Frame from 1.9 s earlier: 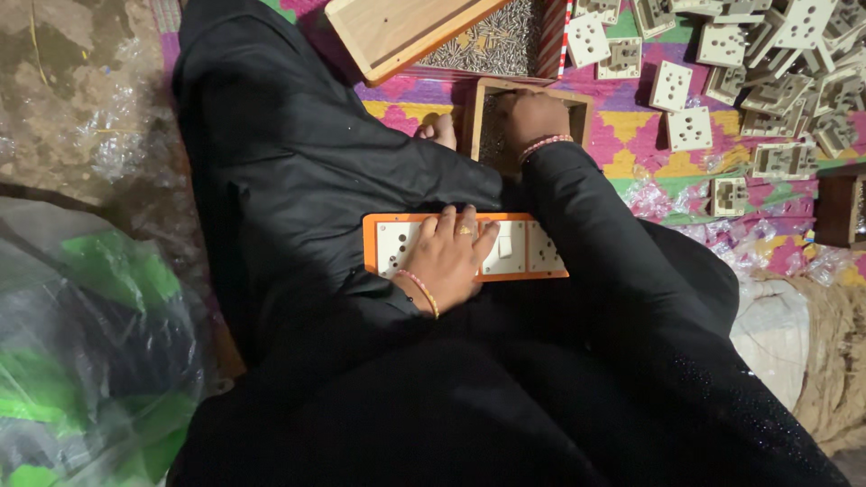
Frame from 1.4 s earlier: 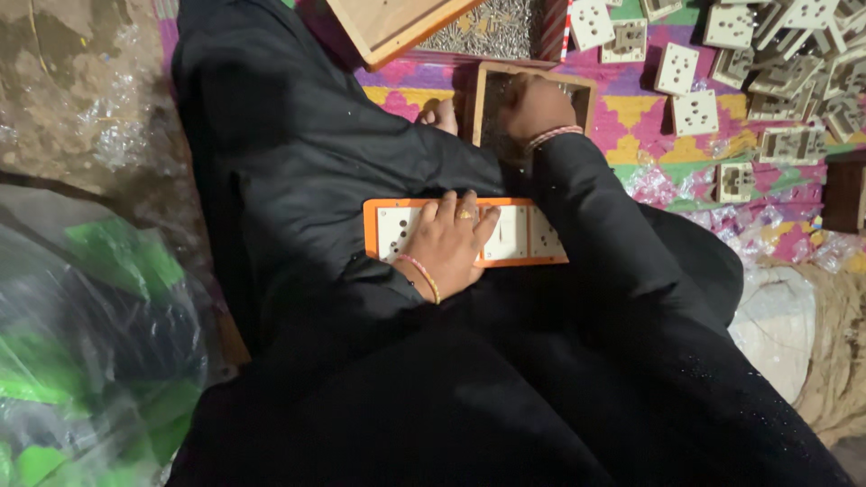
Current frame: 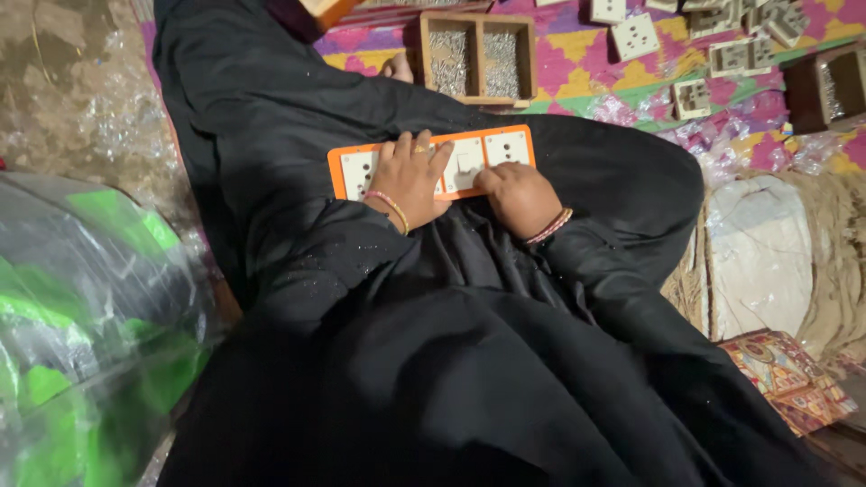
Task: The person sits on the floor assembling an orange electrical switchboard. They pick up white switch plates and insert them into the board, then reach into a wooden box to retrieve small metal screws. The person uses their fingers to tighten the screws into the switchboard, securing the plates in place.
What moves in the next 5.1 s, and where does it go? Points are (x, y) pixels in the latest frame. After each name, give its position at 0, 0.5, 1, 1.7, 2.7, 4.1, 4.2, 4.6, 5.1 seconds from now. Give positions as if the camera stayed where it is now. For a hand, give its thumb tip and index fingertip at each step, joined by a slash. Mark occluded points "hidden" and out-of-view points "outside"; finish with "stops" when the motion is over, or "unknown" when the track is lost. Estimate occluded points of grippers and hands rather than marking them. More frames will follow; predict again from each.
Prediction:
orange switchboard with white switch plates: (433, 166) (431, 169) (438, 171) (435, 174) (491, 83) (528, 90) (530, 90) (526, 88) (499, 100)
left hand: (443, 196)/(447, 141) (443, 196)/(446, 141) (436, 202)/(456, 135) (427, 205)/(470, 140) (399, 213)/(405, 188) (447, 108)/(441, 103) (448, 105)/(443, 105) (467, 96)/(464, 94) (481, 91)/(478, 87)
right hand: (490, 188)/(484, 184) (501, 197)/(485, 185) (484, 207)/(456, 174) (470, 229)/(432, 192) (476, 167)/(492, 118) (517, 120)/(528, 88) (518, 120)/(529, 88) (518, 119)/(525, 87) (507, 128)/(501, 98)

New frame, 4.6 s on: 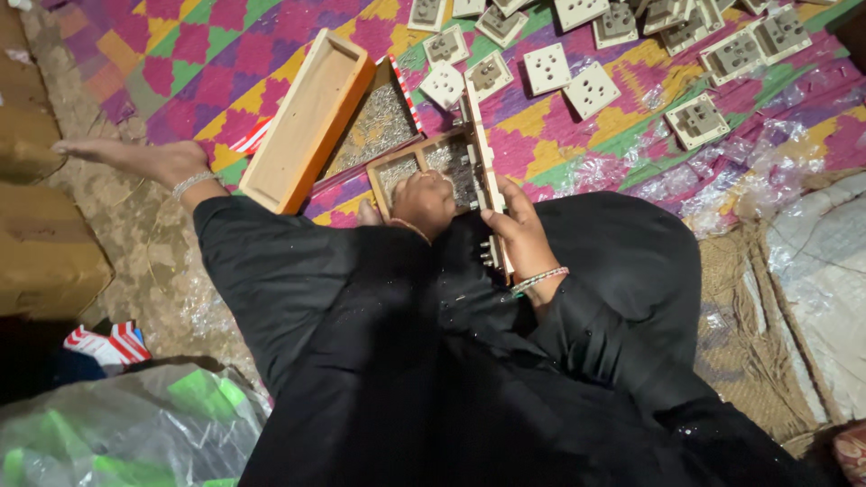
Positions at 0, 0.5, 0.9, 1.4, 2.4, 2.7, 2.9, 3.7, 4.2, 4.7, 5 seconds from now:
orange switchboard with white switch plates: (487, 180) (467, 199) (457, 206) (456, 207) (458, 210) (457, 211) (457, 211) (457, 209) (457, 210) (456, 212) (481, 191)
left hand: (450, 197)/(448, 194) (440, 205)/(437, 202) (452, 203)/(453, 202) (452, 203)/(454, 201) (447, 209)/(447, 208) (450, 212)/(447, 212) (452, 210)/(449, 208) (450, 209)/(448, 209) (448, 210)/(448, 209) (444, 202)/(445, 204) (431, 195)/(428, 194)
right hand: (486, 214)/(489, 176) (480, 225)/(474, 192) (472, 231)/(465, 197) (471, 230)/(464, 199) (471, 232)/(464, 202) (468, 233)/(461, 202) (469, 234)/(461, 204) (468, 234)/(460, 204) (467, 234)/(460, 204) (468, 234)/(461, 205) (488, 223)/(488, 188)

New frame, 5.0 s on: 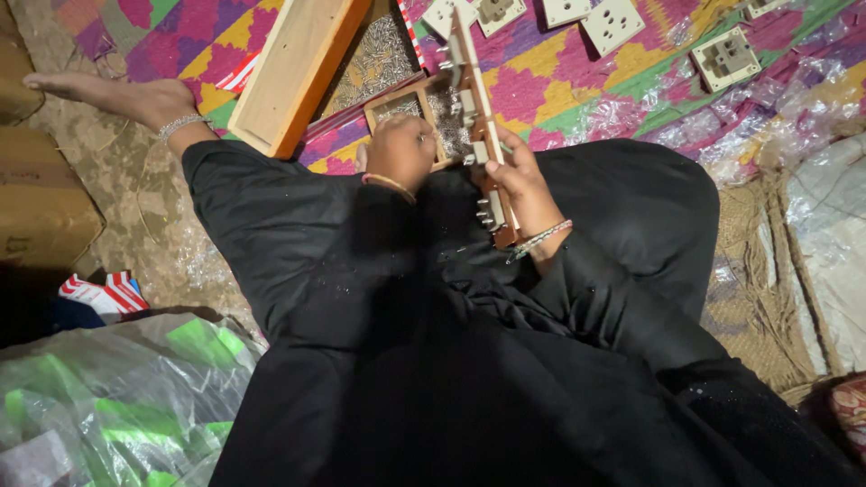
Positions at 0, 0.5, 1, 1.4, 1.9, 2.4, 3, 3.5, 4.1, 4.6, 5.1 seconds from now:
orange switchboard with white switch plates: (482, 130) (484, 131) (483, 131) (484, 136) (477, 137) (469, 141) (471, 142) (470, 142) stops
left hand: (429, 137)/(425, 137) (450, 140)/(447, 137) (453, 149)/(452, 147) (461, 153)/(460, 151) (442, 144)/(441, 138) (457, 144)/(461, 120) (467, 143)/(464, 134) (464, 147)/(466, 145) (454, 146)/(450, 140) (452, 147)/(450, 146) (454, 146)/(450, 147)
right hand: (489, 166)/(489, 127) (491, 161)/(492, 125) (491, 163)/(491, 128) (491, 167)/(490, 132) (487, 170)/(485, 135) (481, 174)/(478, 139) (482, 175)/(477, 140) (482, 178)/(477, 143) (467, 180)/(463, 142) stops

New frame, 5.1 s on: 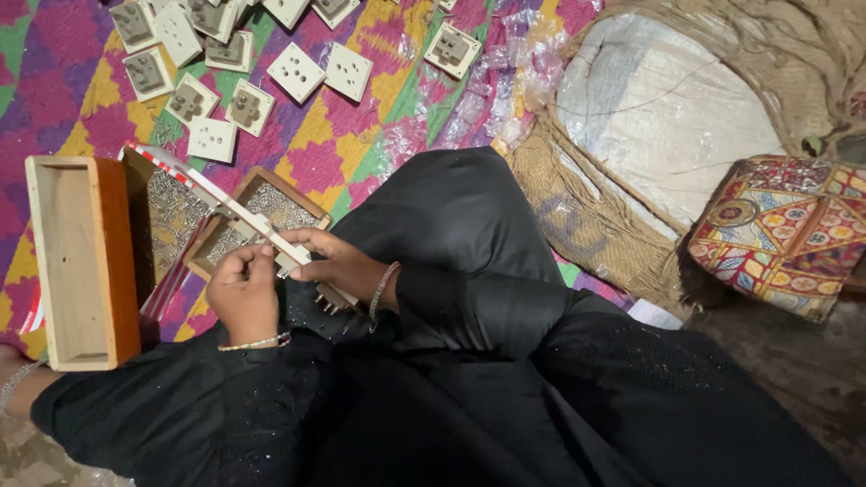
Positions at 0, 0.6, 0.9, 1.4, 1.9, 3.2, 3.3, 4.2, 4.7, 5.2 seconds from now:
orange switchboard with white switch plates: (271, 238) (280, 246) (280, 241) (277, 239) (287, 218) (288, 218) (288, 217) (238, 251) (227, 266) (232, 264)
left hand: (266, 250)/(266, 252) (256, 265)/(264, 254) (251, 265)/(256, 251) (250, 264)/(262, 246) (280, 248)/(278, 247) (290, 230)/(288, 229) (288, 230)/(286, 232) (270, 264)/(276, 260) (269, 264)/(273, 260) (259, 268)/(264, 267)
right hand: (297, 275)/(280, 240) (305, 268)/(287, 240) (306, 264)/(289, 235) (303, 262)/(286, 233) (313, 243)/(297, 211) (314, 238)/(298, 208) (314, 238)/(299, 209) (288, 256)/(257, 227) (275, 274)/(245, 241) (280, 272)/(250, 243)

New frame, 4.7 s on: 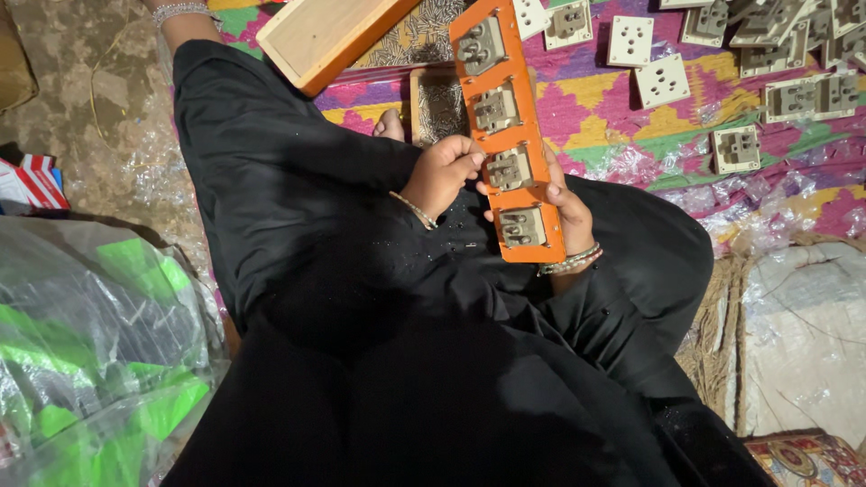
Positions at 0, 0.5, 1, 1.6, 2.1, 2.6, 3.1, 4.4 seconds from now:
orange switchboard with white switch plates: (503, 137) (504, 138) (507, 138) (506, 138) (510, 136) (507, 139) (509, 138) (556, 143)
left hand: (479, 158)/(483, 159) (482, 156)/(482, 158) (486, 156)/(486, 153) (484, 161)/(481, 146) (478, 153)/(480, 143) (478, 156)/(477, 146) (485, 160)/(477, 146) (489, 146)/(478, 136)
right hand: (550, 187)/(521, 132) (546, 188)/(519, 137) (554, 188)/(528, 138) (554, 186)/(529, 137) (554, 187)/(529, 137) (553, 187)/(526, 138) (556, 188)/(529, 139) (567, 178)/(568, 141)

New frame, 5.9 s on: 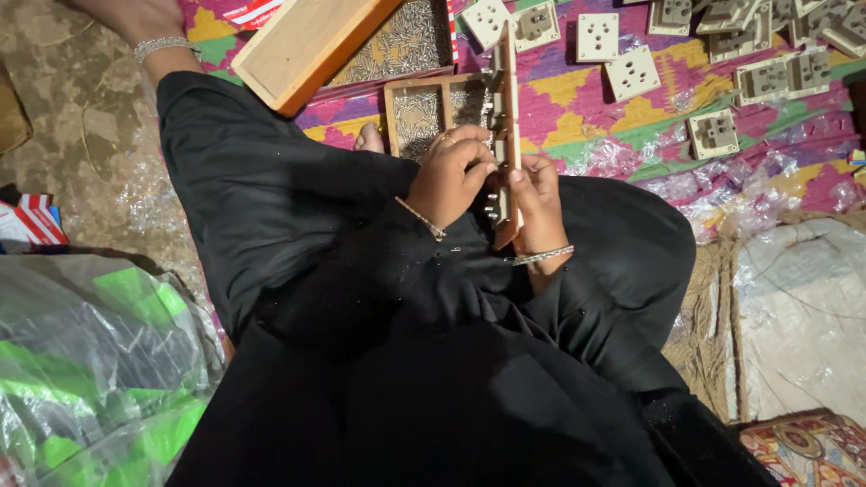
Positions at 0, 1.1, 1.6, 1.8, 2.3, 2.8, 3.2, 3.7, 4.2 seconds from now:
orange switchboard with white switch plates: (509, 139) (506, 136) (499, 139) (499, 140) (499, 141) (493, 149) (486, 166) (475, 177) (474, 179)
left hand: (492, 164)/(487, 160) (500, 169)/(500, 165) (500, 170)/(502, 166) (501, 169)/(503, 165) (500, 169)/(502, 165) (501, 170)/(500, 164) (493, 182)/(490, 176) (485, 192)/(484, 185) (488, 197)/(490, 192)
right hand: (518, 173)/(519, 160) (531, 174)/(526, 169) (525, 176)/(519, 171) (524, 177)/(519, 172) (522, 178)/(517, 173) (525, 180)/(516, 173) (518, 186)/(507, 181) (516, 188)/(494, 189) (517, 191)/(495, 190)

